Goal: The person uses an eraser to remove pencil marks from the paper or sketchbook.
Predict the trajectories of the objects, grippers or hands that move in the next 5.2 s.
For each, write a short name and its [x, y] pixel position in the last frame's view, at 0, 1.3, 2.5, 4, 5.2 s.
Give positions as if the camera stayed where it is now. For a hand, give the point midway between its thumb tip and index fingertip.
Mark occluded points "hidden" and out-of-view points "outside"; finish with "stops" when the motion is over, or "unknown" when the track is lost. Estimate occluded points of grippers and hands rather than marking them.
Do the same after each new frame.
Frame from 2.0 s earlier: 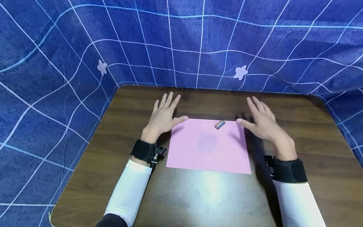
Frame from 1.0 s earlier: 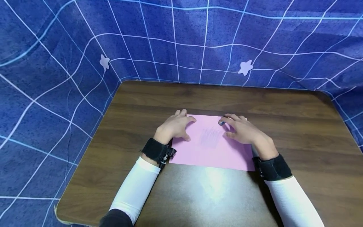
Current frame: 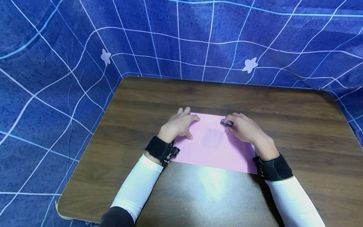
small eraser with striped sleeve: [227, 124] [224, 126] [212, 141] [223, 135] [227, 133]
left hand: [193, 129] [199, 132] stops
right hand: [223, 126] [217, 126] [207, 144] [218, 138] [224, 138]

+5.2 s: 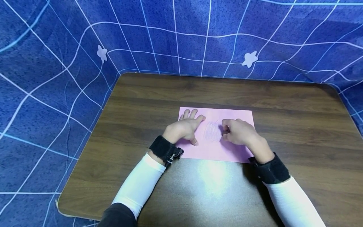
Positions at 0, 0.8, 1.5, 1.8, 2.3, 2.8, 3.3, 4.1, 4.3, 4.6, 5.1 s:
small eraser with striped sleeve: [226, 131] [218, 135] [217, 136] [216, 137] [225, 133] [213, 138] [223, 134] [218, 135] [219, 134] [225, 132] [227, 131]
right hand: [223, 136] [213, 139] [213, 139] [211, 140] [222, 137] [209, 140] [218, 137] [213, 138] [215, 137] [220, 135] [223, 134]

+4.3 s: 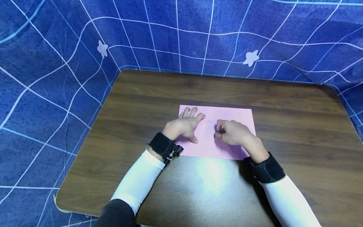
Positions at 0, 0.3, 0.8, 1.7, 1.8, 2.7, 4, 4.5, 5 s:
small eraser with striped sleeve: [219, 132] [225, 130] [227, 130] [219, 134] [223, 133] [219, 134] [222, 135] stops
right hand: [215, 135] [220, 134] [223, 133] [215, 138] [218, 137] [215, 137] stops

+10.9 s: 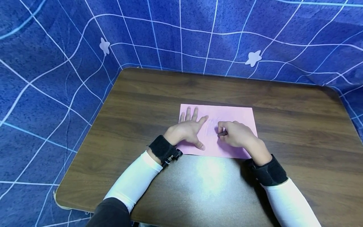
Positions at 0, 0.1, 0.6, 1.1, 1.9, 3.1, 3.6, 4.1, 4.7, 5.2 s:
small eraser with striped sleeve: [222, 133] [224, 133] [213, 134] [218, 135] [215, 132] [213, 132] [211, 133] [206, 135] [211, 130] [208, 135]
right hand: [217, 137] [218, 137] [208, 137] [214, 140] [210, 134] [207, 134] [205, 134] [200, 137] [207, 133] [202, 137]

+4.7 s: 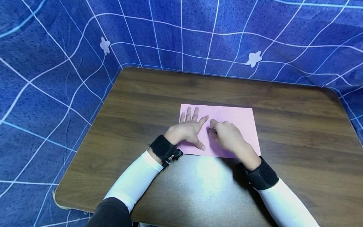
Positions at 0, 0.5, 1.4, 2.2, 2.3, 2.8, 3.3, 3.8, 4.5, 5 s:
small eraser with striped sleeve: [212, 131] [208, 135] [231, 126] [214, 133] [216, 132] [232, 127] [231, 127] [229, 129] [208, 135] [220, 131]
right hand: [208, 133] [202, 137] [227, 128] [208, 135] [211, 134] [227, 129] [225, 129] [227, 129] [203, 137] [215, 133]

